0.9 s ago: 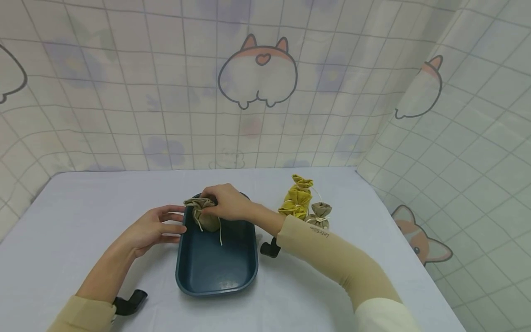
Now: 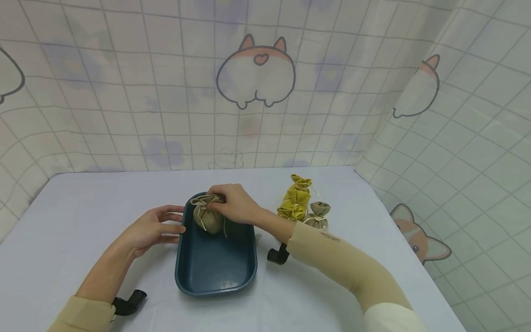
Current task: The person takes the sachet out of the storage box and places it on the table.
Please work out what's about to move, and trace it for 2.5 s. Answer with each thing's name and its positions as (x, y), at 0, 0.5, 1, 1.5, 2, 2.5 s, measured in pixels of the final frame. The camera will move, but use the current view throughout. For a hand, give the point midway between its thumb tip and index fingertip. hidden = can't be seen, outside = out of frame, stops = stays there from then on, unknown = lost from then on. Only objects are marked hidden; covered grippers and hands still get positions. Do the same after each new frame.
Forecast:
beige drawstring sachet: (208, 216) (216, 217) (231, 219) (251, 217) (278, 222) (297, 233)
right hand: (208, 202) (216, 204) (232, 205) (254, 204) (281, 208) (300, 219)

